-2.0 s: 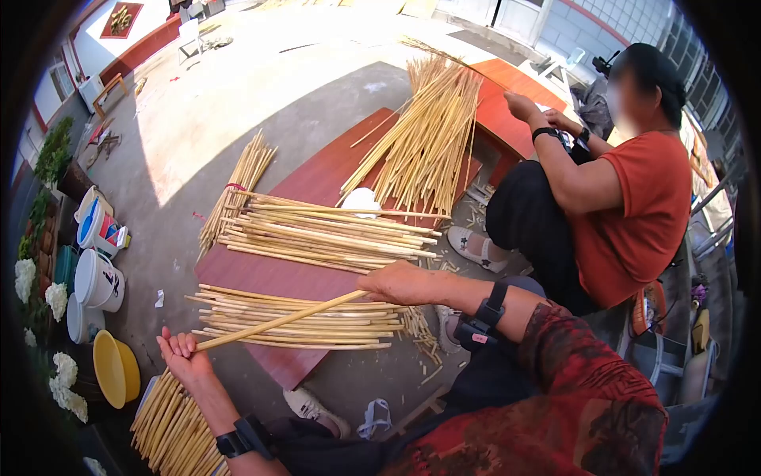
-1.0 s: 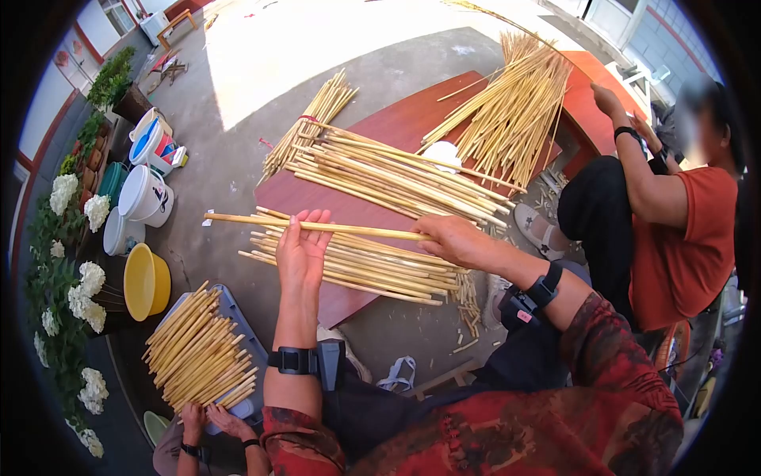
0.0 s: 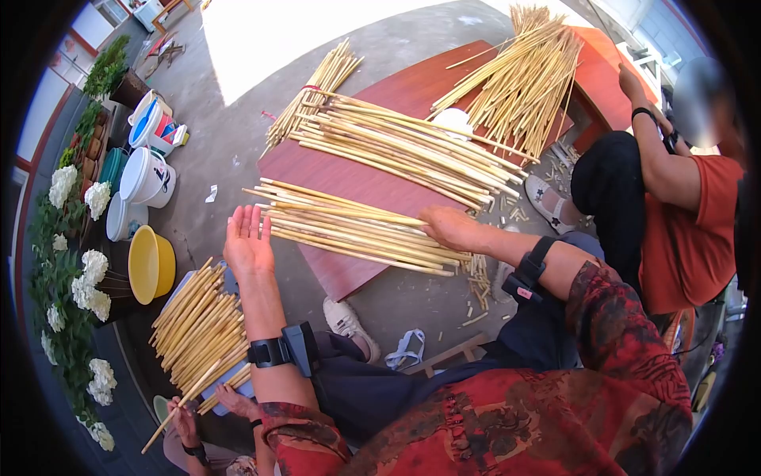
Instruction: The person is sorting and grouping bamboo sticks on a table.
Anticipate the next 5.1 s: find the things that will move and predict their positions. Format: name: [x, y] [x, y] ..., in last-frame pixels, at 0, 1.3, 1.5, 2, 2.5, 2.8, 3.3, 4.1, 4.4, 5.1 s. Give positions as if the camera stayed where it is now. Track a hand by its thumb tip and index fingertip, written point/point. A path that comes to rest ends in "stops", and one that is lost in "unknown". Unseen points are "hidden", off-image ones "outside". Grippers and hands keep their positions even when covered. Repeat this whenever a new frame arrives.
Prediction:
long pale bamboo stick: hidden hidden hidden hidden [365, 168] [362, 170] [360, 170] [289, 166] [308, 209] [289, 171]
left hand: [227, 217]/[241, 207] [255, 204]/[264, 195] [255, 205]/[264, 196] [258, 205]/[265, 195] [268, 203]/[276, 193] [269, 203]/[277, 195] [283, 203]/[291, 197] [335, 175]/[351, 174] [232, 195]/[242, 187] [360, 163]/[376, 160]
right hand: [424, 229]/[424, 223] [428, 240]/[426, 233] [429, 238]/[428, 237] [439, 204]/[436, 203] [452, 196]/[452, 196] [446, 191]/[444, 187] [446, 192]/[445, 191] [386, 228]/[396, 228] [446, 221]/[449, 214] [407, 215]/[413, 208]

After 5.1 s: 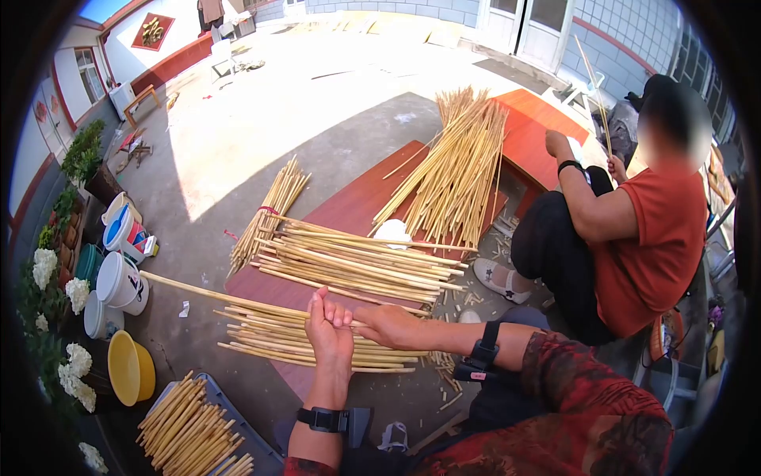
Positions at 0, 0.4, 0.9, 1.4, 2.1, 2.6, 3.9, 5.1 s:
long pale bamboo stick: [252, 305] [249, 317] [279, 335] [260, 303] [242, 336] [245, 303] [255, 309] [254, 337]
left hand: [310, 294]/[323, 289] [262, 301]/[274, 294] [224, 319]/[237, 310] [321, 299]/[334, 298] [229, 317]/[242, 310] [289, 310]/[305, 306] [297, 305]/[301, 295] [216, 330]/[228, 318]
right hand: [354, 332]/[360, 324] [361, 333]/[363, 328] [390, 319]/[391, 314] [344, 333]/[342, 323] [382, 352]/[368, 334] [342, 361]/[349, 363] [351, 331]/[352, 325] [358, 345]/[362, 335]

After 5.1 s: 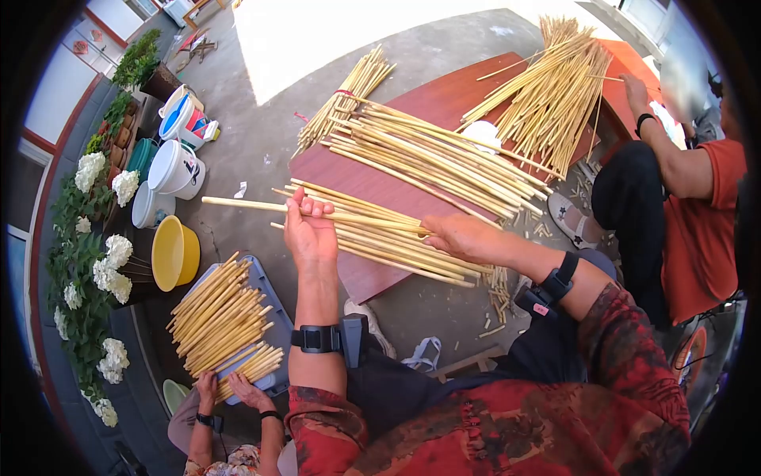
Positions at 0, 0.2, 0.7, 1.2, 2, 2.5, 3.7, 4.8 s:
long pale bamboo stick: [315, 214] [314, 231] [319, 220] [374, 202] [373, 198] [358, 197] [351, 198] [315, 195]
left hand: [272, 204]/[288, 192] [236, 226]/[249, 212] [271, 201]/[290, 189] [382, 194]/[389, 190] [390, 197]/[399, 186] [390, 200]/[395, 186] [373, 193]/[380, 197] [320, 190]/[333, 188]
right hand: [431, 242]/[437, 232] [457, 243]/[461, 235] [436, 251]/[434, 247] [437, 223]/[421, 238] [436, 229]/[420, 242] [432, 233]/[415, 240] [437, 239]/[434, 257] [432, 259]/[439, 258]

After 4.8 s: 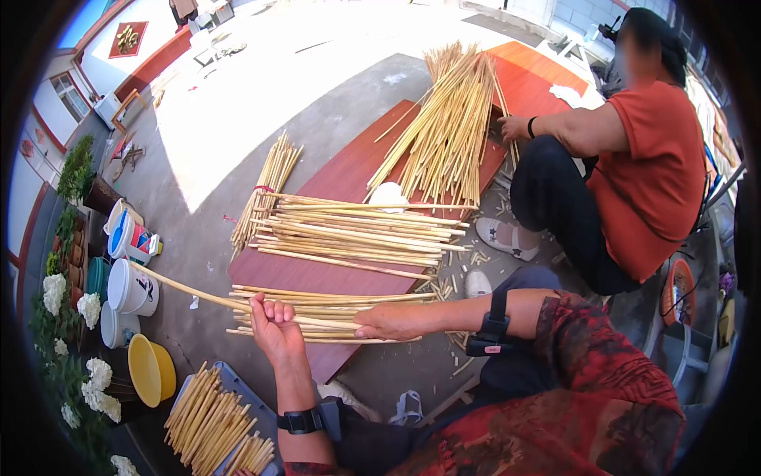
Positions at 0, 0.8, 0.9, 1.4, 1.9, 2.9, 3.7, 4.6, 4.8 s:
long pale bamboo stick: [246, 308] [277, 307] [279, 315] [278, 341] [259, 320] [267, 285] [354, 282] [370, 286] [334, 293]
left hand: [250, 301]/[260, 297] [274, 300]/[287, 297] [272, 304]/[285, 301] [279, 332]/[293, 329] [299, 327]/[310, 317] [290, 279]/[298, 274] [198, 314]/[211, 297] [308, 274]/[323, 267] [278, 284]/[290, 277]

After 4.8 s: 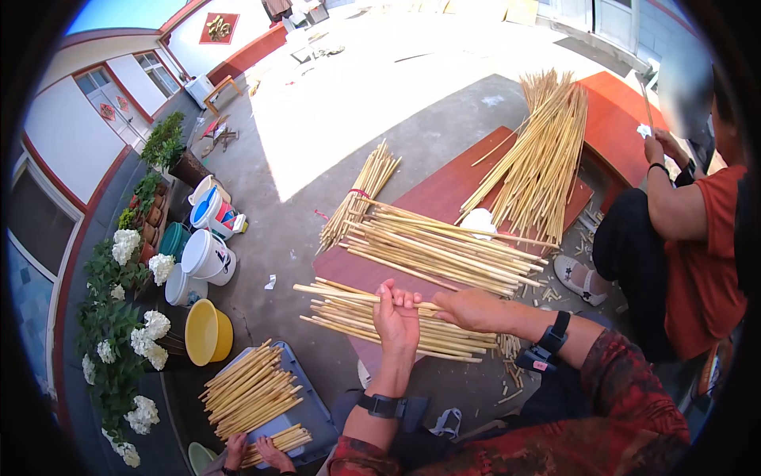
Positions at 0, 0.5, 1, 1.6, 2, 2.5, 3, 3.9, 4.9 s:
long pale bamboo stick: [416, 305] [355, 308] [328, 283] [347, 313] [386, 308] [427, 315] [390, 329] [400, 321] [388, 316]
left hand: [366, 287]/[379, 282] [291, 305]/[301, 299] [397, 284]/[408, 282] [292, 296]/[303, 288] [300, 301]/[318, 288] [305, 294]/[319, 288] [270, 311]/[285, 295] [356, 306]/[369, 290] [376, 307]/[388, 296]
right hand: [439, 317]/[447, 308] [469, 301]/[465, 290] [432, 317]/[436, 318] [462, 315]/[468, 314] [471, 317]/[471, 308] [455, 326]/[459, 318] [463, 340]/[469, 333] [429, 336]/[436, 335] [420, 332]/[425, 339]

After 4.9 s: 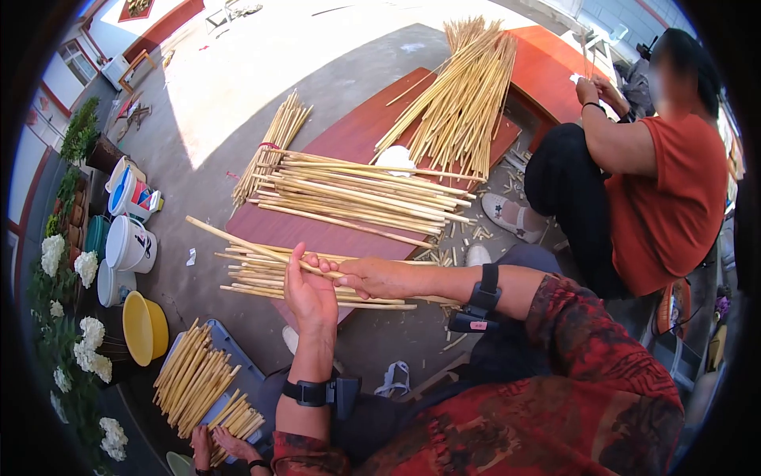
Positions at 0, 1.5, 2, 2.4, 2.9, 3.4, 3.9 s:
long pale bamboo stick: [303, 265] [278, 294] [277, 281] [264, 226] [253, 232] [280, 279] [299, 258]
left hand: [288, 257]/[301, 243] [168, 305]/[176, 284] [193, 277]/[205, 254] [284, 241]/[303, 224] [294, 246]/[303, 230] [209, 270]/[213, 260] [181, 295]/[179, 288]
right hand: [341, 279]/[349, 287] [397, 288]/[398, 281] [387, 288]/[385, 284] [351, 265]/[358, 274] [350, 267]/[358, 271] [398, 278]/[402, 280] [411, 252]/[412, 249]

